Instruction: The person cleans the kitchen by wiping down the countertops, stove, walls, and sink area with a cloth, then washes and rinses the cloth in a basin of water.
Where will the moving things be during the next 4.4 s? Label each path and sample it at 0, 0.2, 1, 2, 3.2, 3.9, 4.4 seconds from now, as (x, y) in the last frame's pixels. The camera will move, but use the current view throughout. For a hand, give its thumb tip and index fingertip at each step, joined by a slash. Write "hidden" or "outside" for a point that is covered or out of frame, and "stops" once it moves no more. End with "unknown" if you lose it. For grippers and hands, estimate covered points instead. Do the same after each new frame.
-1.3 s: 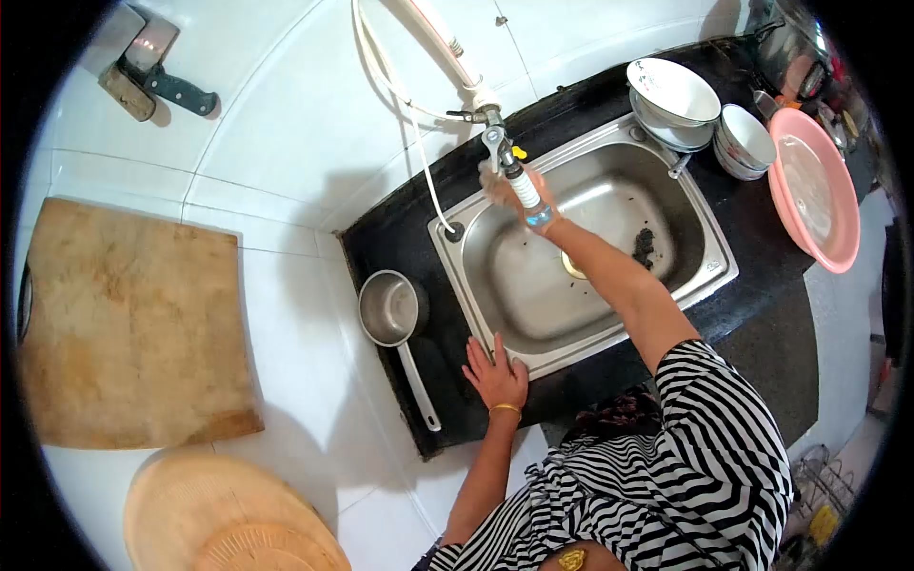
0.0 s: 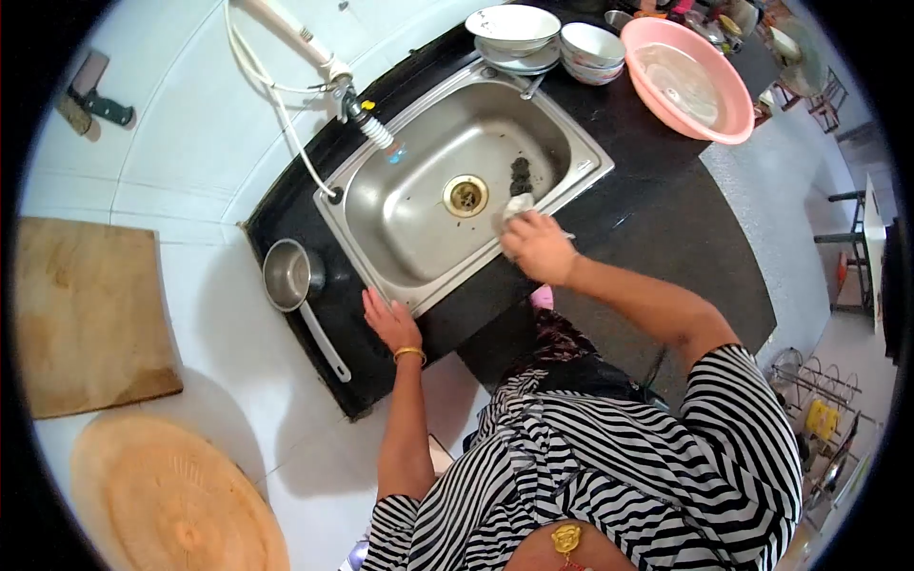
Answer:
gray dishcloth: (517, 208) (567, 167) (611, 160) (396, 347) (682, 80) (674, 71) (671, 68)
left hand: (394, 302)/(370, 288) (394, 302)/(375, 287) (386, 305)/(366, 291) (437, 422)/(408, 415) (686, 80)/(669, 71) (653, 56)/(670, 67) (662, 56)/(675, 66)
right hand: (520, 252)/(507, 237) (571, 194)/(563, 180) (612, 173)/(612, 155) (409, 383)/(399, 377) (687, 75)/(687, 84) (689, 74)/(684, 67) (681, 63)/(682, 64)

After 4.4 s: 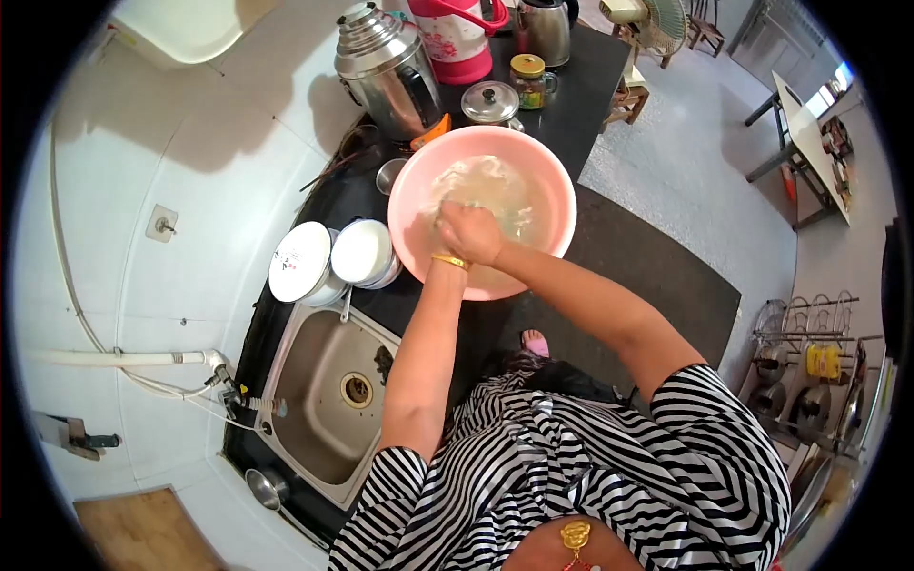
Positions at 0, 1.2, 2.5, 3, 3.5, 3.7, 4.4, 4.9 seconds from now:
gray dishcloth: (446, 223) (431, 237) (453, 226) (475, 207) (487, 199) (490, 201) (494, 211) (494, 222)
left hand: (440, 201)/(464, 195) (406, 212)/(440, 197) (444, 219)/(442, 232) (445, 206)/(485, 193) (456, 186)/(482, 181) (465, 191)/(496, 179) (504, 212)/(501, 214) (508, 216)/(500, 215)
right hand: (439, 230)/(446, 223) (442, 262)/(437, 245) (489, 239)/(484, 225) (499, 193)/(459, 180) (494, 167)/(475, 177) (502, 162)/(467, 173) (470, 205)/(464, 191) (471, 167)/(474, 171)

